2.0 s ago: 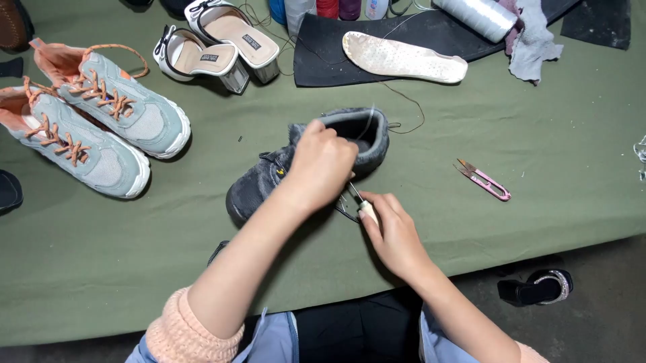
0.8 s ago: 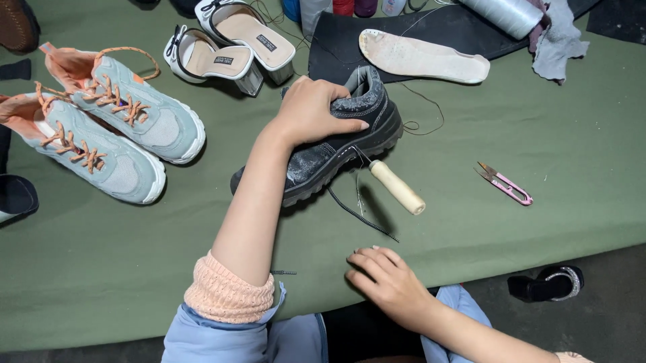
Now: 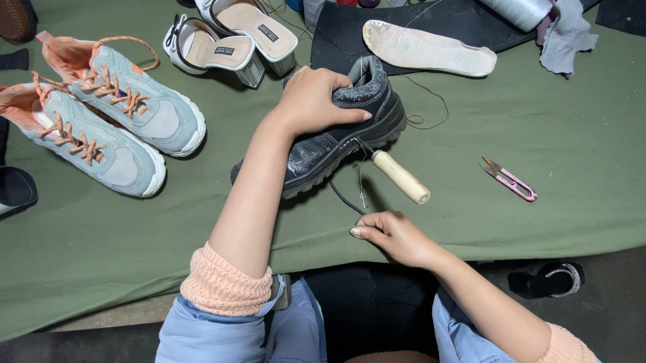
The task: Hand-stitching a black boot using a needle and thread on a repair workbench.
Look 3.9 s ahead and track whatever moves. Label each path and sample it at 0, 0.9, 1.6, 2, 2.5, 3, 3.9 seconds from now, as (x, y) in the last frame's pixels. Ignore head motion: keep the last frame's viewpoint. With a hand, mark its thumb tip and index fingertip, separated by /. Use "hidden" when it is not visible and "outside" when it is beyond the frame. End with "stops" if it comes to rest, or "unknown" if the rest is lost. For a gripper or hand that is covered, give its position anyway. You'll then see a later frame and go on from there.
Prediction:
right hand: (352, 230)/(377, 239) (353, 229)/(363, 244) (312, 312)/(309, 284) (321, 310)/(314, 291) (313, 264)/(314, 263) (309, 256)/(309, 253) (304, 271)/(313, 269)

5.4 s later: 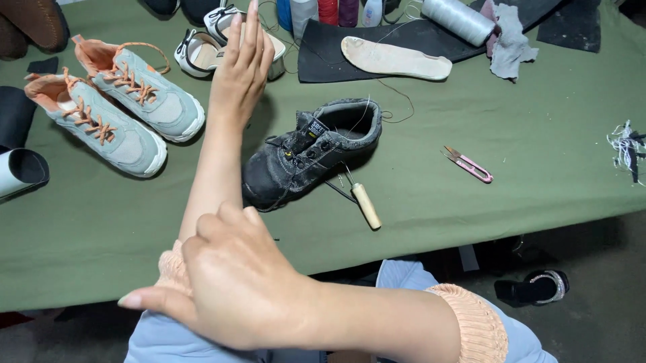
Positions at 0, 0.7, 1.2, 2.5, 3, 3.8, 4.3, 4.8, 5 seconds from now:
left hand: (260, 51)/(260, 24) (148, 96)/(135, 93) (260, 183)/(241, 168) (533, 291)/(493, 292) (464, 285)/(450, 282) (485, 341)/(467, 324) unknown
right hand: (131, 302)/(197, 262) (243, 296)/(257, 314) (307, 317)/(286, 310) (404, 95)/(405, 80) (507, 61)/(502, 66) (425, 130)/(419, 117) (395, 231)/(388, 230) (404, 221)/(397, 220) (398, 213)/(394, 203)

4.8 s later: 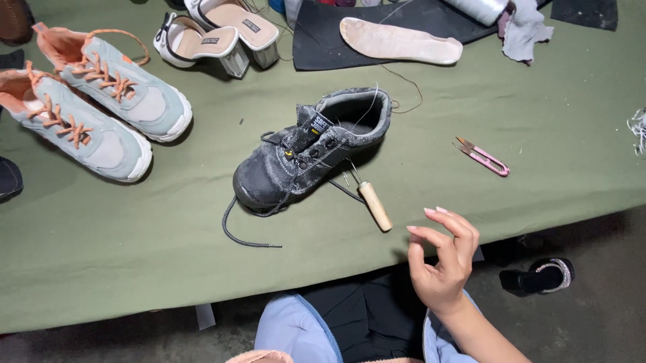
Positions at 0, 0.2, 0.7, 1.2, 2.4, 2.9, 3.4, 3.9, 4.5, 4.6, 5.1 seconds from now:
black work boot: (311, 148) (311, 148) (307, 142) (309, 123) (310, 143) stops
wooden-handled stitching awl: (373, 203) (373, 203) (366, 190) (363, 145) (373, 196) stops
right hand: (420, 230)/(412, 230) (412, 221)/(408, 211) (367, 201)/(364, 171) (368, 156)/(356, 144) (351, 262)/(361, 245) (351, 261)/(355, 257) (348, 249)/(352, 243) (352, 242)/(355, 243) (345, 244)/(348, 236) (344, 249)/(348, 241) (351, 251)/(350, 243)

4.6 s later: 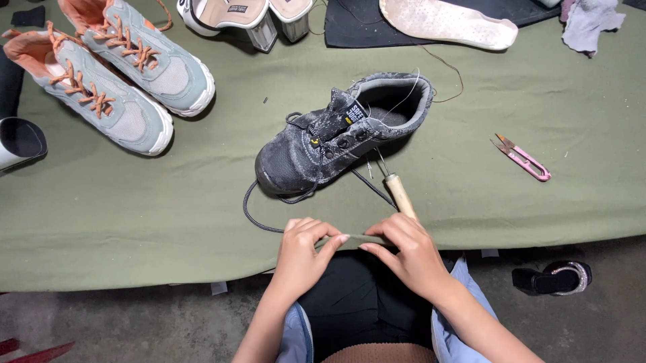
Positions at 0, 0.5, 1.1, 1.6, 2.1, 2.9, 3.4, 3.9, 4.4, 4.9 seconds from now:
black work boot: (341, 132) (341, 132) (339, 127) (336, 96) (333, 87) (336, 118) (347, 123) (329, 112) (331, 107) (340, 115)
wooden-handled stitching awl: (400, 194) (400, 194) (402, 174) (411, 125) (411, 125) (395, 170) hidden hidden hidden (401, 161)
left hand: (345, 237)/(339, 243) (369, 233)/(361, 235) (384, 141)/(378, 113) (380, 77)/(351, 67) (372, 60)/(342, 61) (385, 119)/(370, 104) (367, 144)/(358, 162) (345, 167)/(355, 162) (334, 143)/(348, 156) (384, 113)/(369, 106)
right hand: (364, 245)/(368, 236) (371, 249)/(371, 239) (407, 192)/(401, 164) (471, 130)/(450, 106) (436, 125)/(427, 127) (391, 175)/(386, 148) (391, 186)/(387, 169) (386, 196)/(382, 193) (392, 201)/(382, 180) (401, 172)/(395, 145)

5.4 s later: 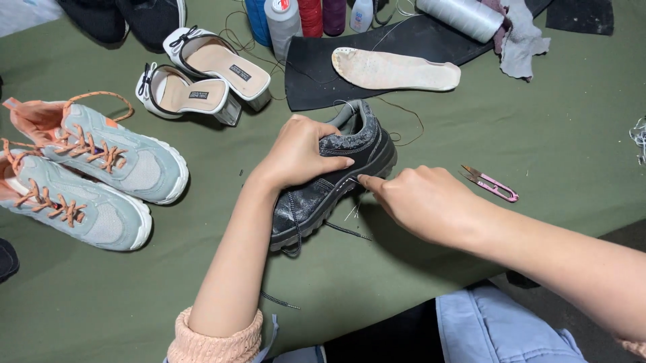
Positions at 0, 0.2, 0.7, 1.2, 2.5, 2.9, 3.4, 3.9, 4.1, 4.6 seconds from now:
wooden-handled stitching awl: (379, 198) (376, 191) (370, 182) (372, 182) (371, 190) (371, 187) (377, 187) (365, 191) (369, 185) (372, 193)
right hand: (384, 190)/(374, 184) (386, 201)/(365, 182) (376, 183)/(363, 174) (372, 182)/(357, 174) (380, 200)/(355, 182) (371, 188)/(358, 177) (374, 193)/(360, 180) (372, 195)/(366, 180) (368, 183)/(360, 186) (381, 200)/(360, 182)

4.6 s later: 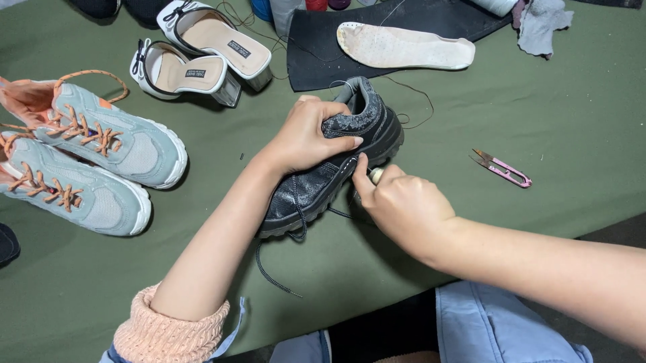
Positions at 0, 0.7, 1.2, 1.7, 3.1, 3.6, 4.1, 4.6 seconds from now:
black work boot: (330, 157) (332, 180) (359, 209) (362, 219) (352, 229) stops
wooden-handled stitching awl: (376, 176) (393, 213) hidden hidden hidden hidden hidden hidden
left hand: (355, 143)/(350, 130) (376, 183)/(368, 167) (382, 269)/(386, 259) (377, 257)/(377, 262) (359, 274)/(371, 283) (357, 275)/(365, 299) (360, 272)/(369, 294) (362, 272)/(372, 295)
right hand: (386, 184)/(364, 165) (385, 214)/(376, 197) (388, 258)/(395, 270) (391, 262)/(398, 278) (398, 264)/(410, 273) (394, 271)/(410, 280) (397, 278)/(406, 285) (396, 274)/(403, 278)

